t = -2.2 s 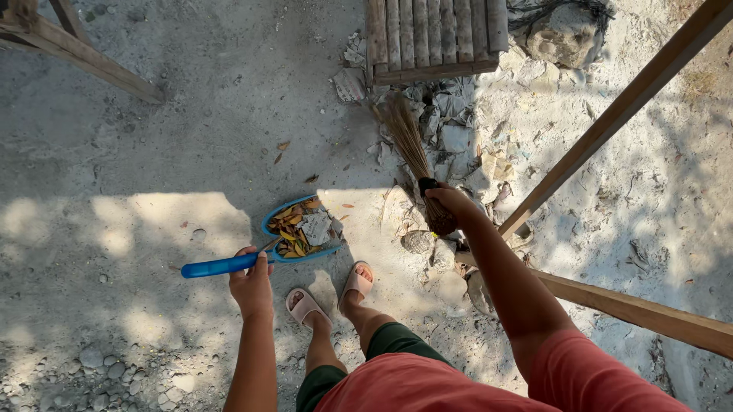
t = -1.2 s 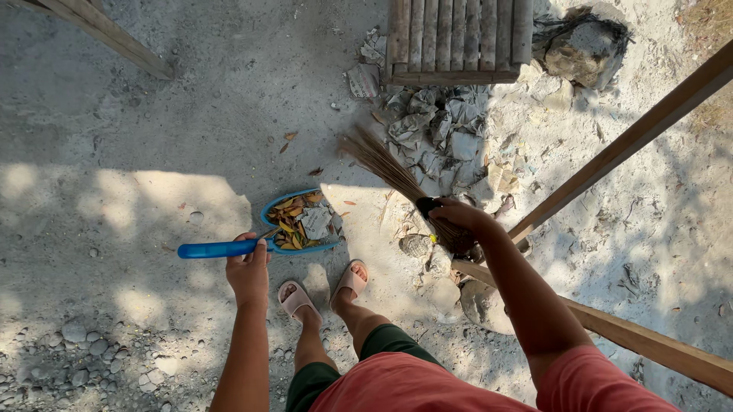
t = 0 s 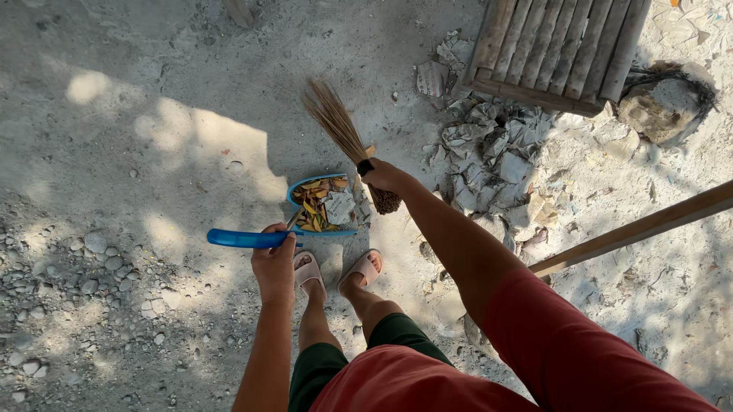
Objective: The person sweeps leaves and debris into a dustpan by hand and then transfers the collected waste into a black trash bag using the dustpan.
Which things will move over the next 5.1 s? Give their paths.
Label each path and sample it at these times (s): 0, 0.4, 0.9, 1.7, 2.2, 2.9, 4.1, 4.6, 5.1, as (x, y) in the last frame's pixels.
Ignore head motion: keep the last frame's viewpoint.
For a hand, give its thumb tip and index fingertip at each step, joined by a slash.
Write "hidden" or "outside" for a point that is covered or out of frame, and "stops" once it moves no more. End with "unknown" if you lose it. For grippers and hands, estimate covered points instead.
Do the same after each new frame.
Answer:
blue long-handled dustpan: (324, 206) (303, 216) (287, 217) (290, 213) (293, 217) (280, 215) (235, 246) (205, 253) (168, 270)
brown stick broom: (352, 147) (410, 232) (386, 156) (421, 217) (416, 275) (348, 294) (357, 288) (280, 294) (270, 303)
left hand: (291, 236)/(286, 227) (273, 244)/(266, 236) (274, 225)/(267, 218) (273, 220)/(267, 211) (262, 215)/(257, 208) (252, 201)/(248, 195) (190, 251)/(182, 245) (187, 256)/(180, 252) (132, 282)/(123, 281)
right hand: (363, 180)/(368, 167) (433, 262)/(434, 248) (394, 192)/(400, 182) (421, 249)/(427, 240) (406, 313)/(416, 302) (356, 363)/(367, 331) (361, 342)/(373, 317) (296, 340)/(300, 318) (308, 356)/(316, 317)

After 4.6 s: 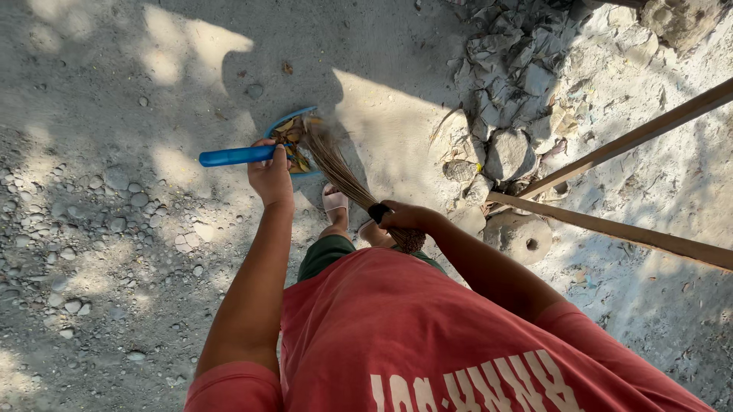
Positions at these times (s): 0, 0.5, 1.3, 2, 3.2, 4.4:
blue long-handled dustpan: (295, 143) (264, 159) (302, 174) (330, 211) (321, 248) (320, 282)
brown stick broom: (356, 190) (367, 185) (351, 74) (419, 142) (377, 200) (416, 207)
left hand: (279, 146)/(272, 142) (231, 172)/(223, 171) (278, 210)/(268, 213) (316, 226)/(308, 231) (309, 256)/(302, 262) (309, 309)/(303, 313)
right hand: (380, 227)/(374, 213) (416, 224)/(409, 196) (386, 96)/(375, 68) (468, 155)/(453, 137) (421, 198)/(403, 176) (465, 201)/(445, 176)

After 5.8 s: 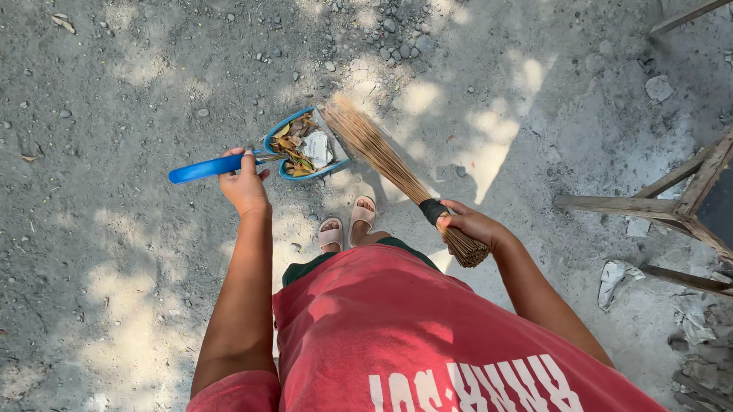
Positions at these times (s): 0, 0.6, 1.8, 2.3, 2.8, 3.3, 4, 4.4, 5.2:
blue long-handled dustpan: (305, 145) (351, 151) (379, 120) (417, 110) (454, 105) (440, 102) (348, 115) (211, 119) outside
brown stick broom: (403, 181) (456, 208) (447, 213) (492, 191) (485, 178) (486, 198) (401, 98) (276, 71) outside
left hand: (249, 153)/(241, 152) (308, 143)/(300, 139) (369, 99)/(364, 93) (391, 87)/(386, 81) (444, 80)/(439, 76) (430, 81)/(425, 77) (308, 85)/(294, 86) (164, 82)/(159, 88) outside
right hand: (441, 222)/(441, 202) (459, 237)/(465, 231) (470, 249)/(470, 236) (487, 220)/(494, 220) (475, 197)/(479, 196) (496, 235)/(501, 225) (434, 119)/(427, 119) (306, 81)/(311, 87) outside

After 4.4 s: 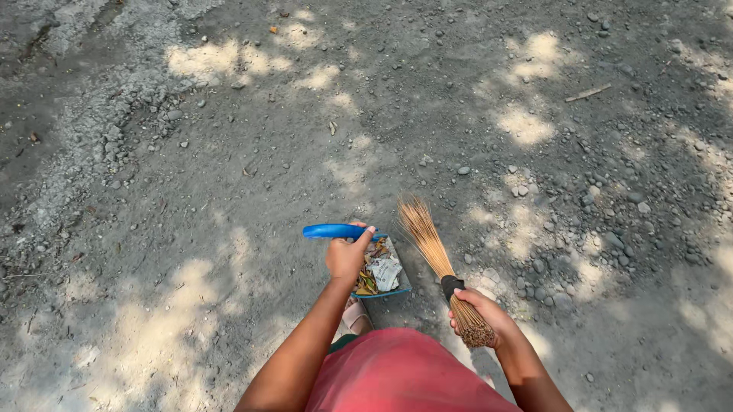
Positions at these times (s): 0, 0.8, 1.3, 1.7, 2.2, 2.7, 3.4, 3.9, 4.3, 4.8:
blue long-handled dustpan: (376, 268) (287, 81) outside outside outside outside outside outside outside outside
brown stick broom: (441, 267) (356, 93) outside outside outside outside outside outside outside outside
left hand: (371, 229)/(363, 227) (260, 53)/(257, 59) outside outside outside outside outside outside outside outside
right hand: (458, 291)/(457, 295) (368, 102)/(372, 113) outside/(314, 8) outside outside outside outside outside outside outside

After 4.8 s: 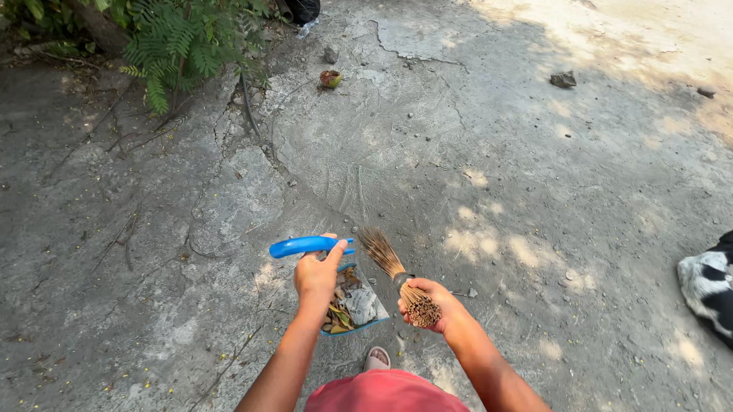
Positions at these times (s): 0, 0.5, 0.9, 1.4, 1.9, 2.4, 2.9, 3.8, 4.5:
blue long-handled dustpan: (352, 300) (376, 150) (382, 82) (395, 9) outside outside outside outside outside
brown stick broom: (394, 272) (407, 180) (415, 127) (418, 65) (407, 22) outside outside outside outside
left hand: (343, 243)/(333, 240) (369, 104)/(361, 107) (384, 43)/(377, 49) outside outside outside outside outside outside
right hand: (411, 280)/(404, 290) (421, 167)/(418, 174) (422, 98)/(420, 106) (426, 30)/(424, 37) outside outside outside outside outside

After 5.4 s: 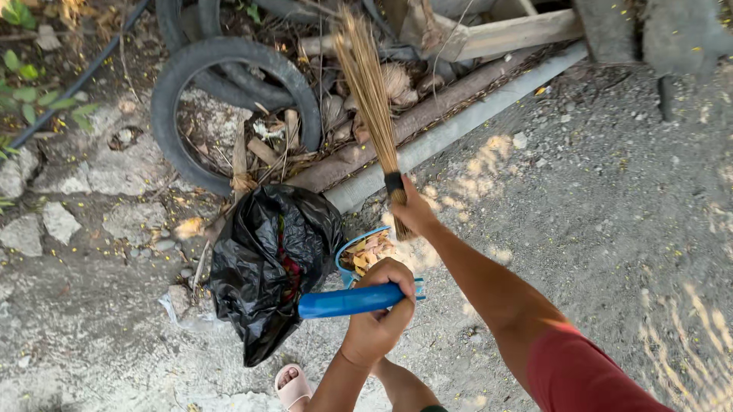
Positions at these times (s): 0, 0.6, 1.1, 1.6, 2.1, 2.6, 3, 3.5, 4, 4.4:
blue long-handled dustpan: (369, 259) (379, 260) (362, 244) (294, 253) (275, 280) (276, 283) (220, 299) (146, 317) (188, 322) (205, 295)
brown stick broom: (378, 126) (356, 112) stops
black trash bag: (273, 265) (273, 265) (273, 265) (273, 265) (273, 265) (259, 254) (242, 259) (232, 272) (236, 271) (240, 265)
left hand: (409, 302)/(406, 296) (511, 271)/(505, 269) (575, 286)/(590, 245) (269, 273)/(259, 262) (280, 305)/(284, 305) (240, 295)/(219, 288) (210, 321)/(180, 310) (201, 331)/(177, 311) (195, 333)/(166, 313) (200, 316)/(170, 298)
right hand: (392, 207)/(407, 175) (410, 283)/(419, 255) (441, 249)/(446, 247) (461, 198)/(458, 212) (389, 209)/(397, 226) (384, 209)/(391, 224) (298, 198)/(319, 212) (69, 183)/(104, 196) (13, 215)/(49, 208) (49, 142)/(70, 153)

